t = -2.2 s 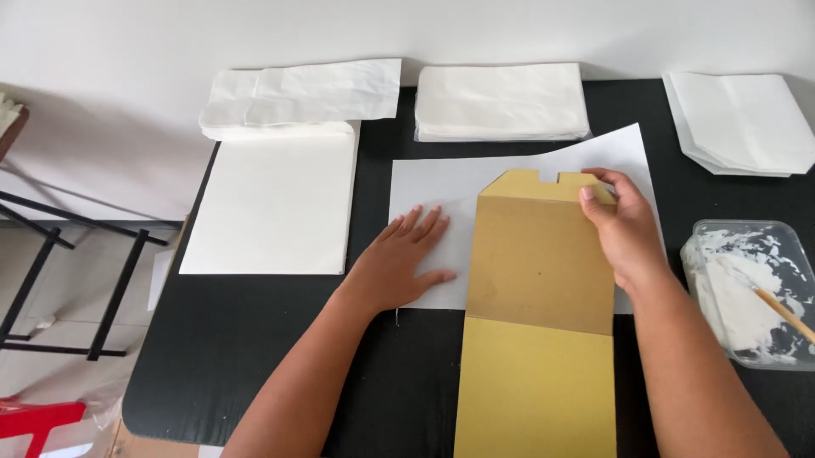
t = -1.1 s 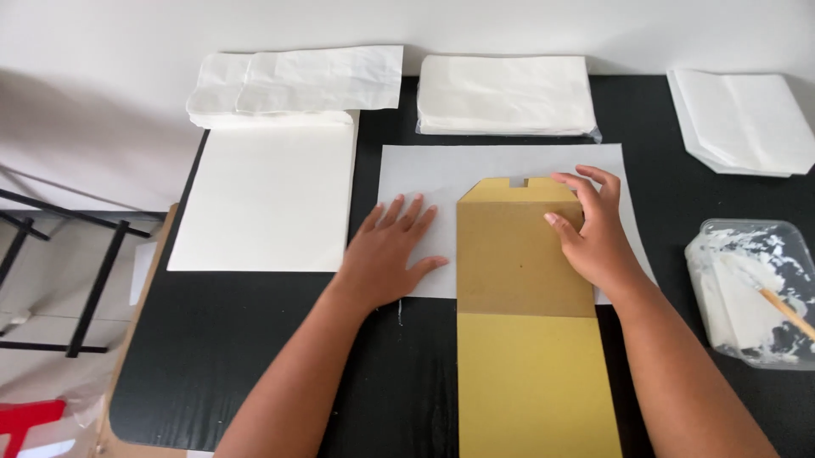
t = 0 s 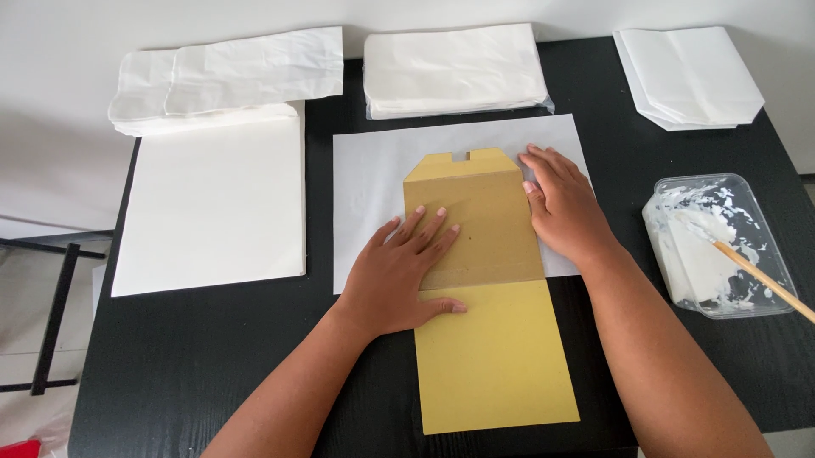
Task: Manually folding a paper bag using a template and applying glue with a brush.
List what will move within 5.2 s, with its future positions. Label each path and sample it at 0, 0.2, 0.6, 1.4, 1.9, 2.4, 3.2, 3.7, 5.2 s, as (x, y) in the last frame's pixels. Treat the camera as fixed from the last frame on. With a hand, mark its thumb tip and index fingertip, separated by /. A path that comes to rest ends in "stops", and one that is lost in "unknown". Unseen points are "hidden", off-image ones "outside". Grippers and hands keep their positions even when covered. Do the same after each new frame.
left hand: (467, 312)/(457, 231) (463, 308)/(454, 229) (464, 307)/(455, 230) (394, 225)/(380, 181) (386, 226)/(356, 185) (362, 214)/(339, 168) (458, 292)/(445, 215) (464, 297)/(449, 225) (461, 294)/(450, 223)

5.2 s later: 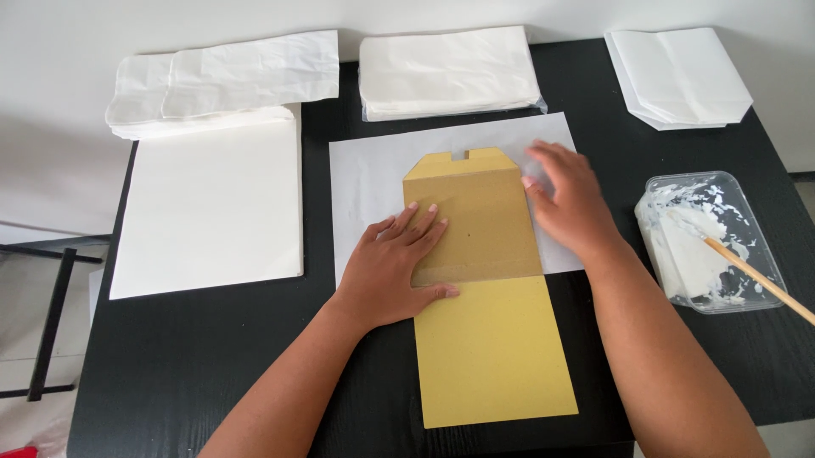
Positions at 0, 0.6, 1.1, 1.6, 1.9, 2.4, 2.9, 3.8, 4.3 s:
left hand: (457, 292)/(445, 222) (458, 293)/(444, 222) (459, 293)/(443, 223) (457, 293)/(443, 222) (457, 293)/(443, 223) (453, 278)/(431, 211) (448, 266)/(424, 194) stops
right hand: (527, 181)/(528, 151) (526, 183)/(527, 159) (531, 181)/(527, 158) (532, 181)/(527, 158) (532, 184)/(511, 159) stops

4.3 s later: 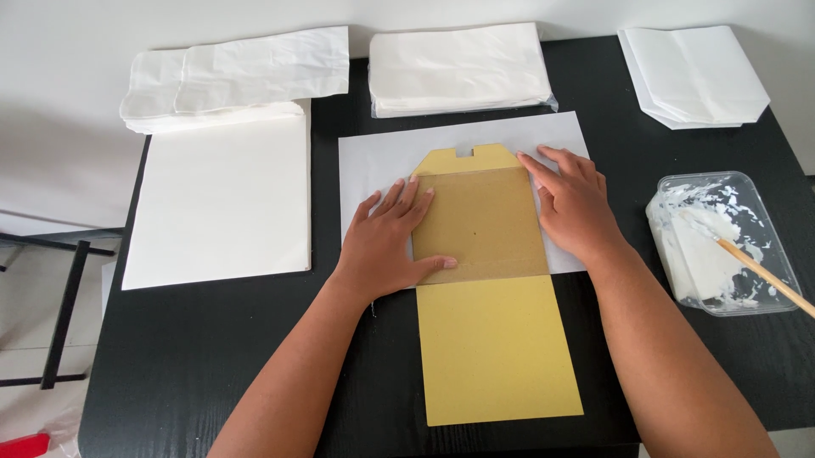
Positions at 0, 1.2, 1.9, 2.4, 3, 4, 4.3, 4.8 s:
left hand: (454, 264)/(432, 193) (452, 243)/(430, 180) (455, 246)/(429, 182) (476, 261)/(454, 187) stops
right hand: (545, 187)/(521, 159) (544, 188)/(519, 160) (542, 185)/(523, 157) (541, 187)/(520, 159) (539, 183)/(523, 155) (615, 135)/(564, 147) (552, 163)/(530, 159) (502, 203)/(483, 181)

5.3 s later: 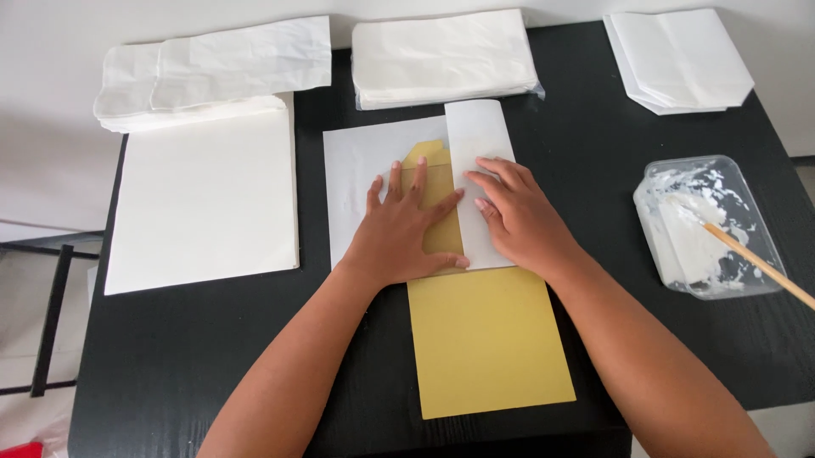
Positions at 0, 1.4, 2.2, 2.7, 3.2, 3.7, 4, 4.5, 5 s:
yellow and brown cardboard template: (476, 277) (473, 276) (484, 284) (488, 296) (497, 295) (494, 280) stops
white paper sheet: (379, 182) (376, 187) (402, 183) (394, 186) (406, 192) stops
left hand: (472, 266)/(459, 193) (460, 233)/(475, 235) (471, 244)/(499, 234) (458, 231)/(497, 206) (409, 178)/(401, 133) (399, 200)/(385, 160) stops
right hand: (479, 201)/(468, 178) (516, 295)/(539, 243) (525, 312)/(544, 261) (537, 320)/(549, 270) (549, 320)/(560, 275) (545, 309)/(546, 268) (545, 312)/(543, 282) stops

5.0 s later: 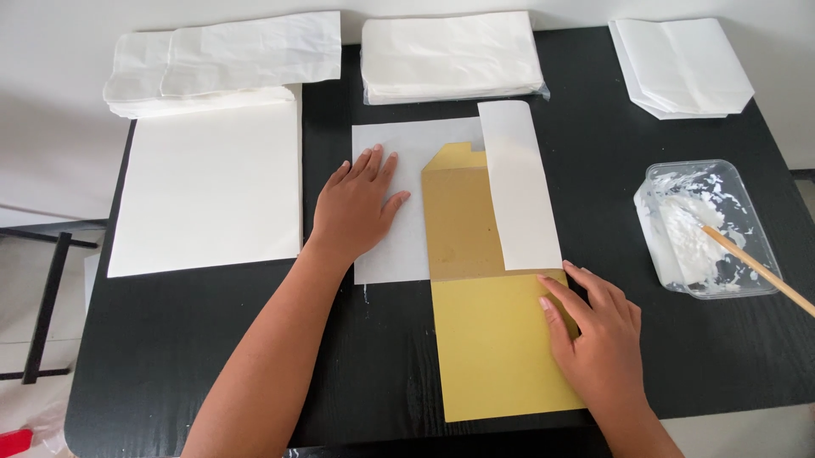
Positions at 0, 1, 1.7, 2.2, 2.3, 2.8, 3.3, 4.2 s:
yellow and brown cardboard template: (498, 277) (500, 294) (499, 280) stops
left hand: (403, 193)/(391, 156) (551, 263)/(563, 215) (553, 240)/(559, 196) (546, 159)/(538, 117) (546, 164)/(532, 114) (561, 216)/(548, 155) (548, 161)/(531, 113) (552, 189)/(541, 145)

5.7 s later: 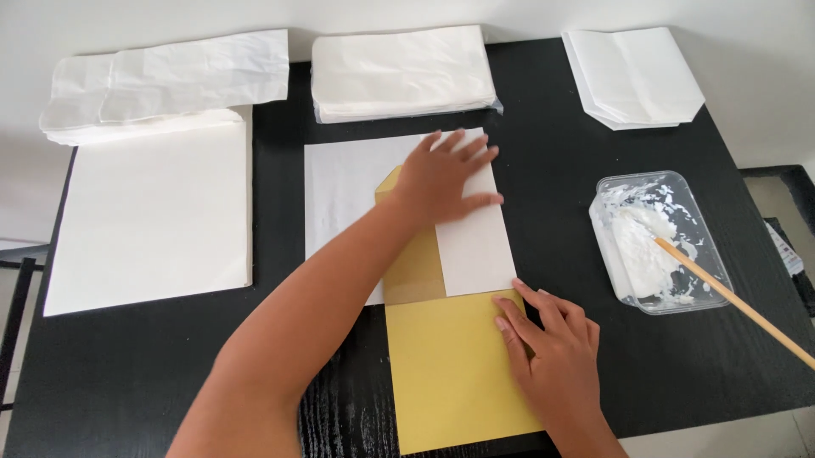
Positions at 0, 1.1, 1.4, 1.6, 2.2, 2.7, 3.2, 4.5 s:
left hand: (500, 198)/(496, 149) (482, 285)/(500, 232) (507, 247)/(505, 192) (509, 193)/(495, 143) (478, 316)/(481, 248) (475, 351)/(471, 287) (474, 350)/(469, 288) (367, 293)/(350, 227)
right hand: (502, 326)/(497, 301) (502, 325)/(494, 305) (503, 327)/(496, 303) (503, 328)/(497, 304) (503, 326)/(495, 305) (499, 333)/(508, 293) (476, 331)/(489, 282) (468, 337)/(471, 290)

